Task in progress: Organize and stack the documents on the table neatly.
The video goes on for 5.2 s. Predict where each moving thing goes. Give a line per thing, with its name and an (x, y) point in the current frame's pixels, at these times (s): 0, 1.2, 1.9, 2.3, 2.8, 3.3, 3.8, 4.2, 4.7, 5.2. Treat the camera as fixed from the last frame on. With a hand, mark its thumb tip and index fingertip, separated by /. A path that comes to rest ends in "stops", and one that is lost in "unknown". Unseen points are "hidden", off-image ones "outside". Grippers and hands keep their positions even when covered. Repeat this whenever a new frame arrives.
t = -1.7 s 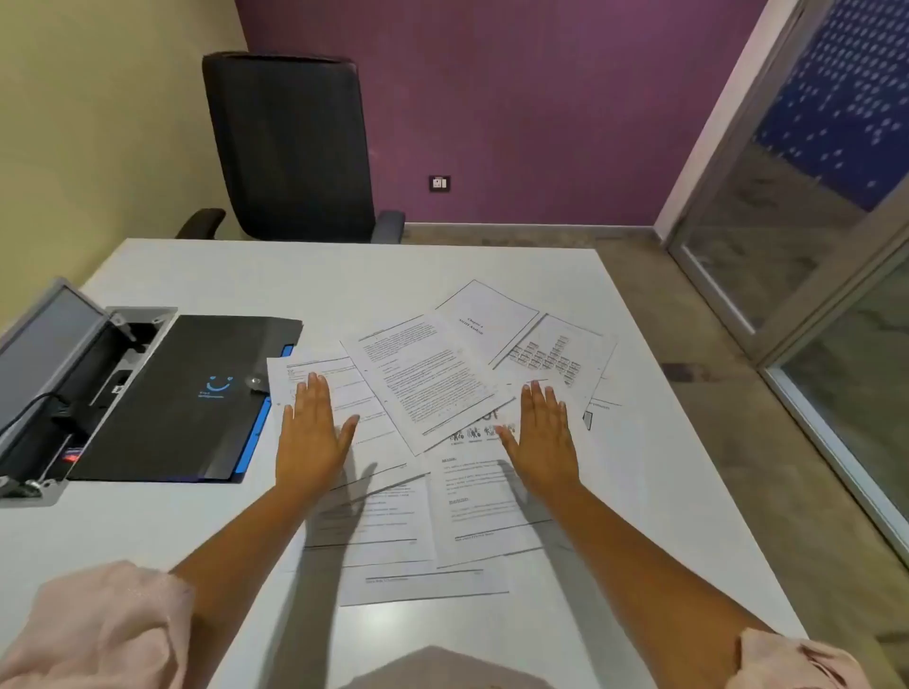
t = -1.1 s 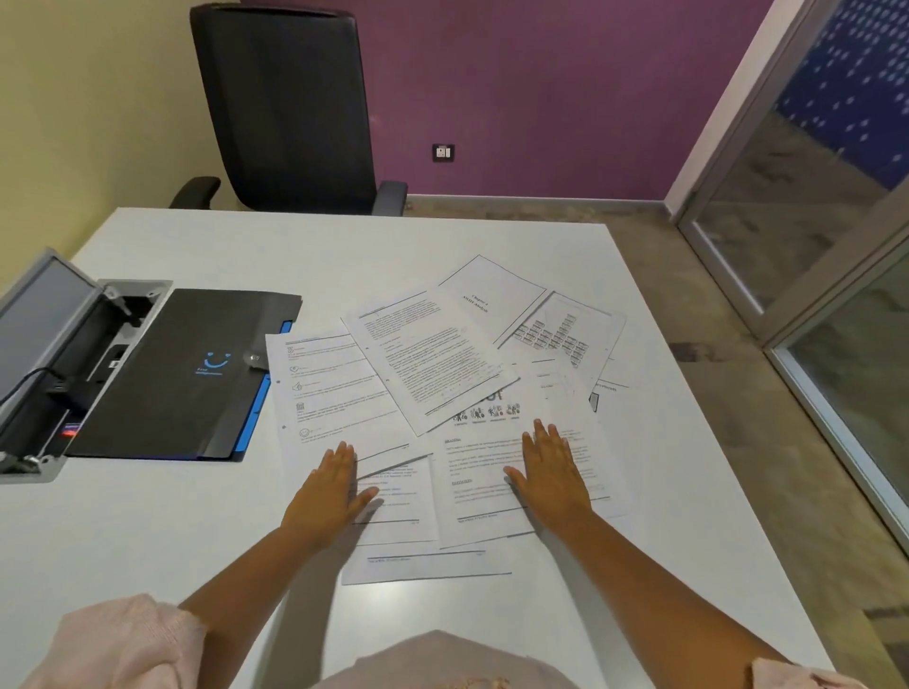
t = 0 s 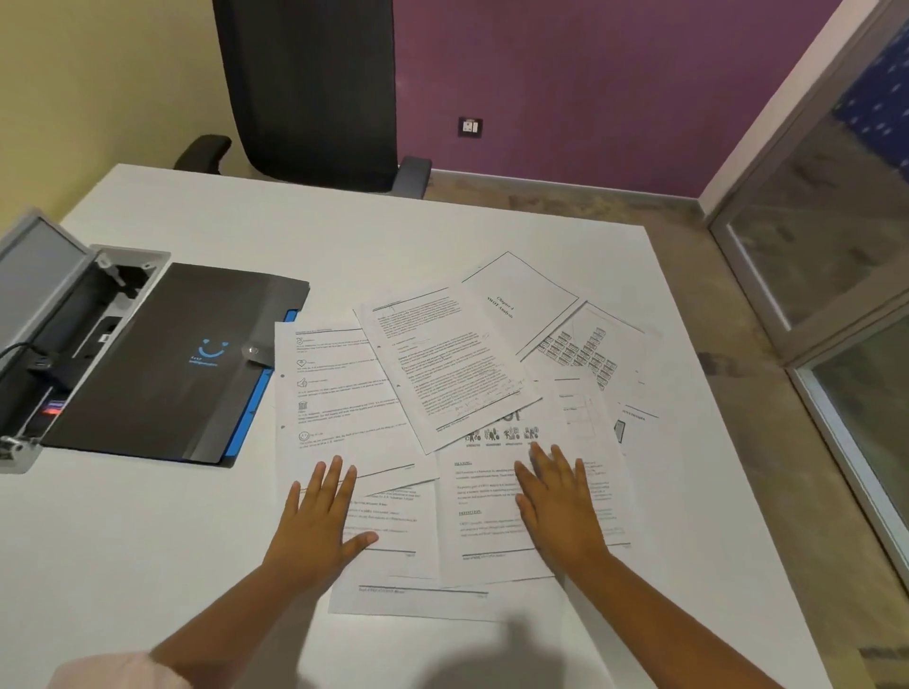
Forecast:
printed sheet with dense paragraphs: (446, 365) (460, 431) (499, 439) (500, 446) (497, 445) (502, 443) (512, 441) (538, 430) hidden hidden
printed sheet with icon list: (348, 408) (348, 408) (348, 407) (361, 408) (360, 406) (365, 388) (347, 352) (442, 436) (471, 396) (478, 426)
left hand: (371, 526)/(341, 471) (412, 478)/(408, 464) (314, 458)/(302, 466) (303, 459)/(296, 474) (313, 451)/(296, 473) (311, 420)/(304, 416) (280, 404)/(285, 391) (358, 460)/(360, 452) (397, 439)/(400, 416) (420, 429)/(413, 404)
right hand: (524, 483)/(526, 482) (531, 514)/(524, 490) (557, 511)/(556, 493) (560, 518)/(559, 500) (559, 516)/(559, 500) (559, 515)/(558, 500) (562, 515)/(559, 498) (544, 492)/(525, 484) (534, 456)/(525, 445) (533, 454)/(543, 428)

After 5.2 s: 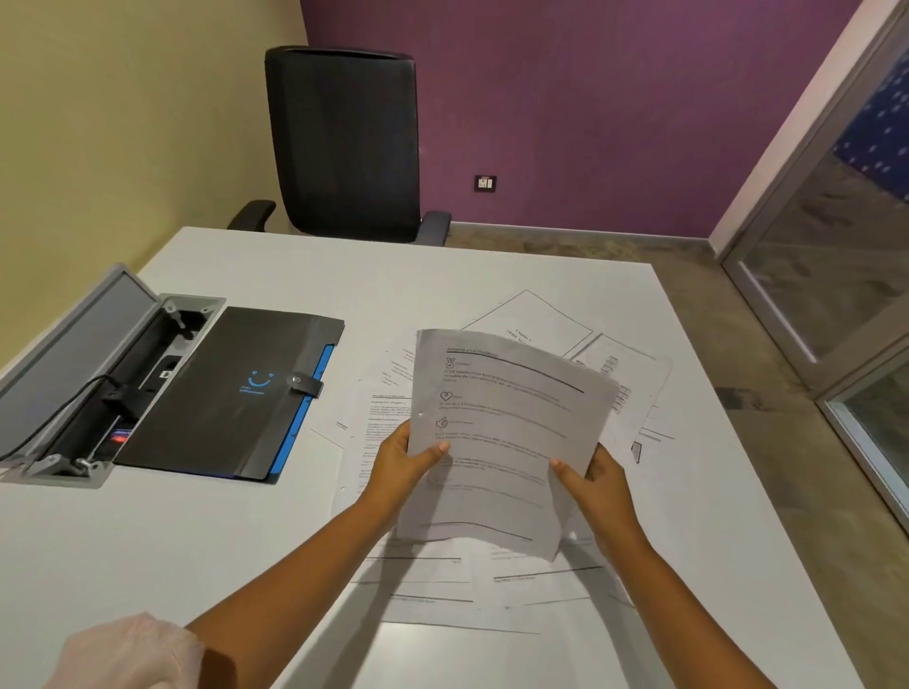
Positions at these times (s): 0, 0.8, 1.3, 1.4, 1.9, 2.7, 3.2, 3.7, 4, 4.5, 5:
printed sheet with icon list: (500, 440) (541, 502) (543, 503) (543, 503) hidden hidden hidden hidden hidden hidden hidden
printed sheet full of text: (384, 423) (406, 477) (388, 420) (382, 402) (478, 451) (504, 437) (405, 442) (363, 525) (367, 525) (369, 518) (360, 508)
SWOT sheet: (525, 574) (525, 574) (525, 574) (525, 574) (525, 574) (525, 574) (525, 574) (543, 501) (543, 502) (542, 497) (562, 508)
left hand: (447, 440)/(440, 419) (346, 499)/(340, 509) (316, 448)/(321, 444) (311, 437)/(316, 432) (416, 478)/(422, 472) (459, 453)/(457, 438) (361, 447)/(352, 440) (318, 521)/(305, 522) (316, 520)/(307, 520) (310, 503)/(297, 490) (300, 485)/(291, 468)
right hand: (551, 462)/(559, 439) (591, 537)/(596, 522) (589, 536)/(594, 521) (590, 536)/(593, 519) (568, 466)/(551, 474) (529, 477)/(541, 458) (512, 549)/(523, 489) (525, 617)/(523, 534) (590, 531)/(623, 495) (597, 533)/(632, 514) (641, 531)/(658, 527)

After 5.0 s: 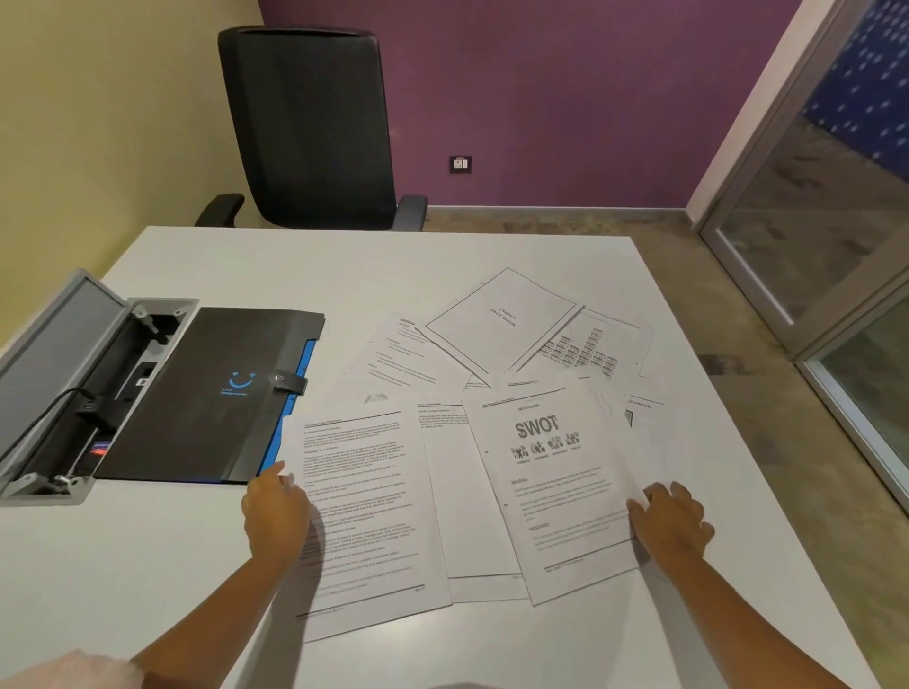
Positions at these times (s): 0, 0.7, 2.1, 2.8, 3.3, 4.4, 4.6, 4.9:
SWOT sheet: (555, 486) (474, 460) (447, 501) hidden hidden hidden hidden hidden
printed sheet with table and text: (616, 440) (616, 440) (589, 392) (479, 517) (468, 512) (478, 527) (489, 534) (511, 501)
left hand: (290, 484)/(280, 467) (409, 461)/(435, 478) (378, 530)/(375, 522) (389, 498)/(389, 506) (393, 506)/(394, 511) (396, 516)/(395, 523) (398, 498)/(395, 504) (419, 461)/(421, 466)
right hand: (633, 502)/(649, 496) (552, 496)/(547, 485) (653, 445)/(655, 440) (555, 518)/(555, 511) (549, 507)/(545, 498) (554, 509)/(550, 498) (564, 504)/(560, 497) (551, 494)/(561, 478)

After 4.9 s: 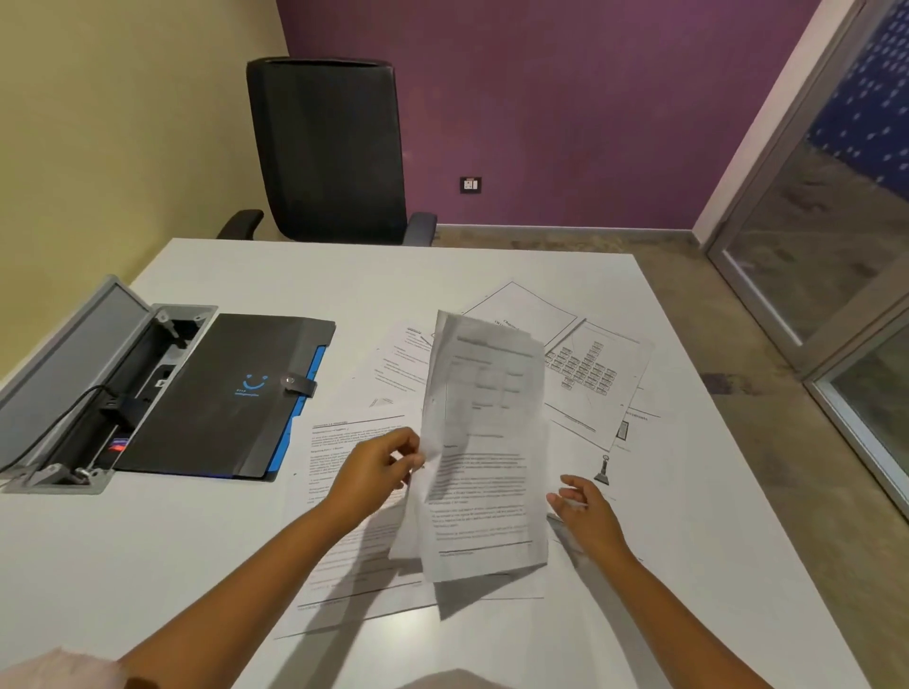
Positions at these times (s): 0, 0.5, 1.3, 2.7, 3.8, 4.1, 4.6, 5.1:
printed sheet with table and text: (484, 448) (511, 421) (515, 432) (434, 408) (350, 517) (352, 511) (359, 513) (326, 499)
mostly blank sheet with short paragraph: (490, 587) (490, 587) (490, 587) (490, 587) (490, 587) (456, 499) (495, 448) (458, 444)
left hand: (420, 457)/(421, 461) (422, 433)/(432, 435) (444, 432)/(444, 423) (358, 436)/(352, 416) (301, 526)/(284, 525) (294, 504)/(276, 492) (287, 513)/(273, 502) (412, 451)/(412, 454)
right hand: (547, 496)/(558, 481) (559, 472)/(555, 447) (536, 469)/(545, 454) (474, 469)/(477, 436) (522, 528)/(531, 531) (499, 538)/(525, 545) (581, 467)/(573, 465) (541, 479)/(540, 473)

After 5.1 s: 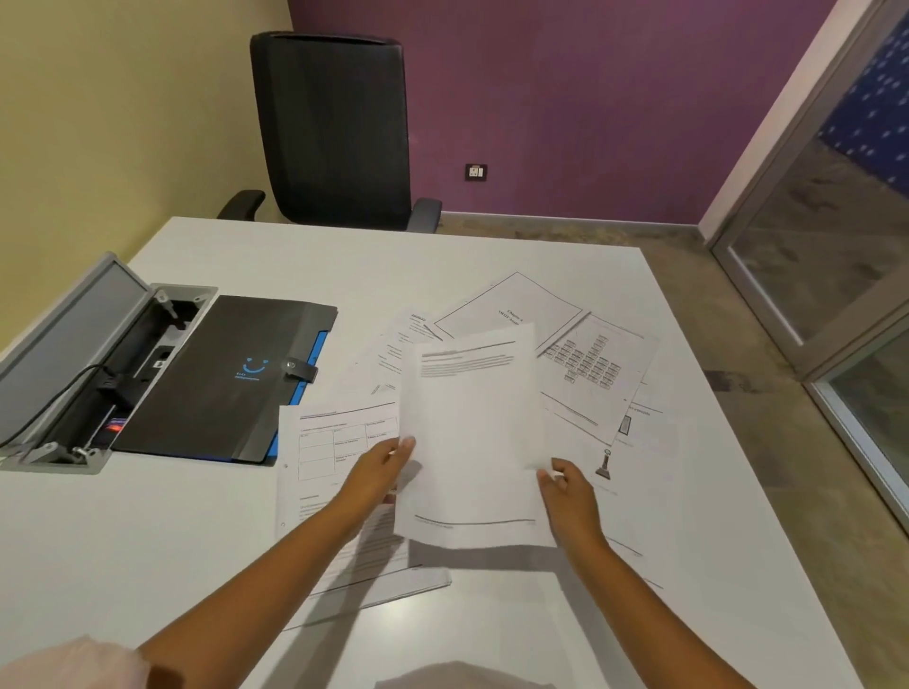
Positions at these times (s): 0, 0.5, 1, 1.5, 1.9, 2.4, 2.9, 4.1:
mostly blank sheet with short paragraph: (472, 436) (441, 445) (447, 412) (449, 415) (452, 422) (447, 429) (409, 434) hidden
sheet with block diagram: (589, 368) (589, 368) (578, 336) (581, 344) (598, 397) (605, 392) (496, 419) (474, 418)
left hand: (415, 440)/(414, 443) (374, 481)/(367, 472) (380, 486)/(373, 474) (381, 488)/(372, 474) (381, 482)/(372, 473) (375, 482)/(376, 478) (381, 467)/(373, 475) (398, 461)/(408, 439)
right hand: (543, 472)/(542, 466) (598, 461)/(590, 453) (614, 428)/(603, 430) (610, 440)/(606, 439) (650, 501)/(676, 499) (653, 522)/(650, 510) (565, 529)/(563, 516) (527, 508)/(530, 481)

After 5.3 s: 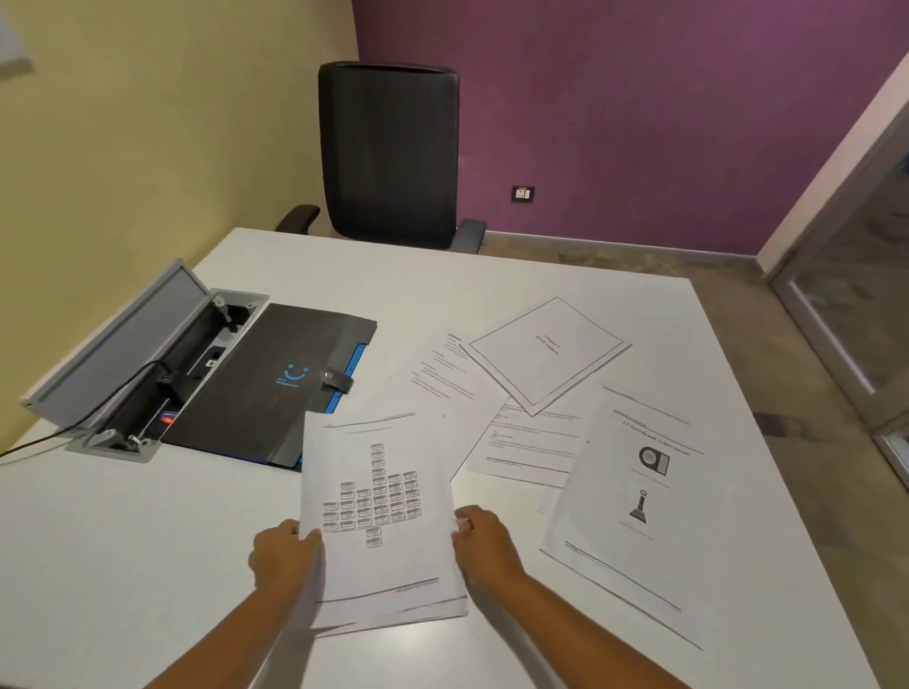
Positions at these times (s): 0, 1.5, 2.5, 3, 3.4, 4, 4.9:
sheet with block diagram: (376, 507) (455, 476) (367, 505) (371, 501) stops
sheet with bullets and gray figure: (438, 398) (438, 398) (438, 398) (438, 398) (452, 397) (495, 420) (552, 470)
title page with border: (547, 348) (547, 348) (547, 348) (547, 348) (547, 348) (558, 350) (574, 353)
left hand: (313, 535)/(305, 542) (416, 516)/(409, 490) (319, 529)/(307, 519) (426, 546)/(419, 540) (430, 531)/(440, 495) (490, 514)/(521, 477) (512, 525)/(518, 486)
right hand: (459, 528)/(455, 512) (495, 550)/(498, 517) (590, 544)/(576, 534) (555, 560)/(584, 530) (568, 576)/(588, 527) (567, 577)/(595, 531) (606, 545)/(616, 564)

